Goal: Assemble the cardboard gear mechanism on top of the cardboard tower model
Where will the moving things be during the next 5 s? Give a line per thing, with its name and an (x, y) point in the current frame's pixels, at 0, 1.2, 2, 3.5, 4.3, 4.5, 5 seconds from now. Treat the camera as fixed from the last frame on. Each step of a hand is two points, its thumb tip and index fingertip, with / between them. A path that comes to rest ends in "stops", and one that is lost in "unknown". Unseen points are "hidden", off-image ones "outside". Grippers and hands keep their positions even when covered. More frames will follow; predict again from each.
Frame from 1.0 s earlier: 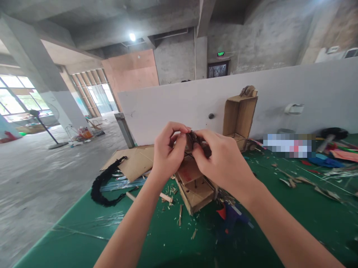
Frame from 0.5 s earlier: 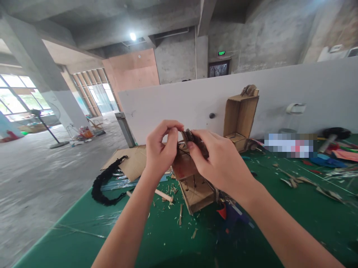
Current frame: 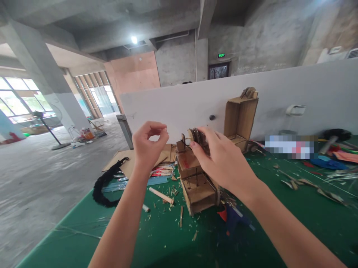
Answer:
cardboard tower model with pulley wheel: (196, 176) (197, 181) (196, 183) (195, 186) stops
thin black string: (184, 141) (186, 145) (183, 146) (185, 147) (192, 147) stops
left hand: (165, 131)/(165, 128) (181, 143)/(188, 144) (176, 155)/(187, 136) (180, 155)/(180, 158) (187, 134)/(192, 135) (188, 136)/(188, 138) (190, 134)/(188, 141)
right hand: (196, 143)/(197, 130) (194, 151)/(192, 154) (195, 147)/(189, 149) (196, 145)/(194, 150) (202, 142)/(196, 136) (202, 143)/(195, 142) (202, 145)/(198, 147)

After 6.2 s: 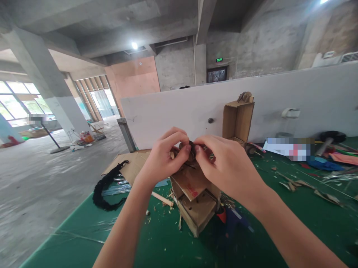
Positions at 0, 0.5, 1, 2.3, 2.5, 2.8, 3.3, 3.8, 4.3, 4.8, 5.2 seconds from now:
thin black string: (192, 152) (192, 156) (195, 153) (192, 156) (191, 156) (177, 163) (181, 163) (183, 162) (183, 161) (179, 161) (182, 161)
left hand: (188, 147)/(191, 151) (188, 157)/(187, 137) (190, 158)/(195, 134) (192, 154)/(188, 150) (190, 150)/(188, 147) (179, 143)/(182, 143) (185, 146)/(186, 146) (186, 144)/(187, 146) (188, 144)/(184, 146) (181, 143)/(183, 143) (187, 143)/(184, 141)
right hand: (200, 149)/(195, 150) (198, 146)/(199, 151) (202, 149)/(197, 151) (200, 154)/(196, 154) (198, 152)/(192, 142) (197, 148)/(188, 146) (197, 146)/(192, 145) (199, 146)/(195, 145) (198, 145)/(198, 147) (195, 151)/(197, 155) (197, 146)/(197, 148)

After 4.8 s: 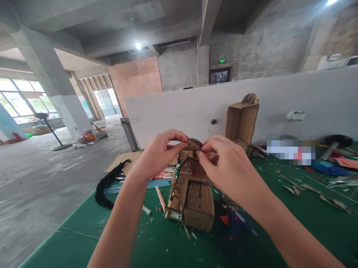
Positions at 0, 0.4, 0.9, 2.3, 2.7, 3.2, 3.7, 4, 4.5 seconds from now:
thin black string: (184, 162) (187, 161) (185, 161) (186, 167) (189, 170) (187, 171) (184, 167) (184, 166) (184, 164)
left hand: (187, 143)/(188, 143) (192, 144)/(189, 141) (187, 147)/(186, 147) (185, 145)/(187, 147) (189, 146)/(189, 146) (187, 144)/(184, 139) (188, 140)/(185, 137) (187, 140)/(181, 139) (188, 138)/(175, 139)
right hand: (201, 151)/(202, 156) (203, 146)/(202, 148) (201, 149)/(200, 153) (207, 154)/(201, 160) (206, 146)/(202, 152) (207, 151)/(205, 155) (206, 151)/(204, 155) (200, 150)/(202, 153) (199, 155)/(198, 153)

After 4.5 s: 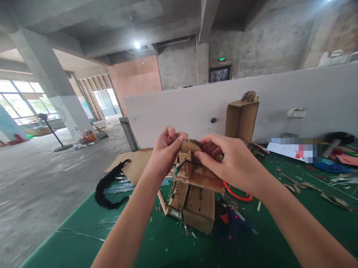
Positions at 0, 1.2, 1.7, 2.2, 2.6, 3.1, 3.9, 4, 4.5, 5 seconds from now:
thin black string: (182, 164) (182, 162) (184, 163) (183, 163) (183, 165) (183, 164) (178, 177) (178, 177) (182, 161) (185, 159)
left hand: (187, 137)/(173, 138) (170, 152)/(171, 153) (173, 165)/(178, 164) (173, 152)/(171, 160) (181, 173)/(178, 166) (177, 173)/(178, 169) (180, 180)/(180, 175) (181, 180)/(180, 179) (175, 170)/(177, 170) (178, 163)/(183, 164)
right hand: (198, 154)/(196, 152) (203, 156)/(197, 151) (206, 152)/(200, 147) (189, 171)/(200, 176) (195, 173)/(201, 181) (194, 179)/(180, 180) (185, 173)/(182, 173) (185, 172)/(183, 173) (190, 171)/(192, 163) (190, 163)/(183, 159)

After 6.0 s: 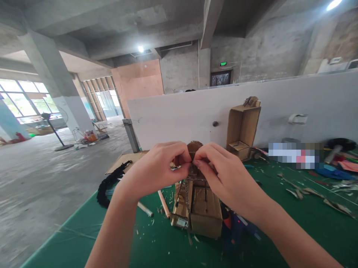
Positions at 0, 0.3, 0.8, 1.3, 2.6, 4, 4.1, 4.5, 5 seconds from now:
thin black string: (191, 162) (192, 162) (194, 160) (195, 156) (191, 155) (184, 182) (185, 182) (187, 157) (192, 149)
left hand: (183, 165)/(185, 168) (182, 164)/(183, 166) (183, 163)/(187, 165) (184, 161)/(190, 160) (182, 153)/(191, 155) (180, 172)/(188, 173) (181, 173)/(188, 175) (181, 162)/(183, 163) (187, 151)/(188, 155)
right hand: (199, 161)/(198, 167) (202, 165)/(198, 168) (210, 163)/(205, 165) (210, 157)/(204, 158) (202, 162)/(194, 159) (215, 163)/(204, 154) (214, 164)/(205, 155) (214, 162)/(206, 158) (216, 152)/(210, 153)

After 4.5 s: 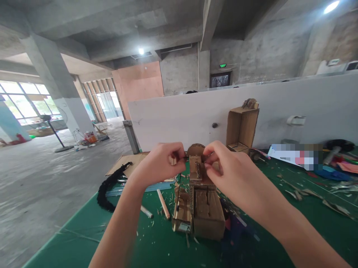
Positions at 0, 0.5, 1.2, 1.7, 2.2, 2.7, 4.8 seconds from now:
cardboard tower model with pulley wheel: (201, 195) (200, 192) (206, 194) (203, 193) (198, 187) (198, 193) (183, 176)
thin black string: (186, 159) (191, 151) (207, 144) (202, 144) (198, 147) (182, 167) (182, 167)
blue hot glue gun: (237, 227) (237, 227) (237, 227) (237, 227) (237, 227) (237, 227) (289, 173)
left hand: (180, 163)/(183, 164) (186, 152)/(187, 156) (196, 152)/(197, 153) (195, 152)/(194, 150) (194, 153)/(192, 148) (190, 185)/(189, 140) (182, 162)/(181, 158)
right hand: (213, 164)/(205, 160) (214, 153)/(209, 155) (221, 146)/(218, 147) (213, 147)/(210, 150) (212, 155)/(207, 157) (211, 177)/(207, 157) (273, 170)/(293, 158)

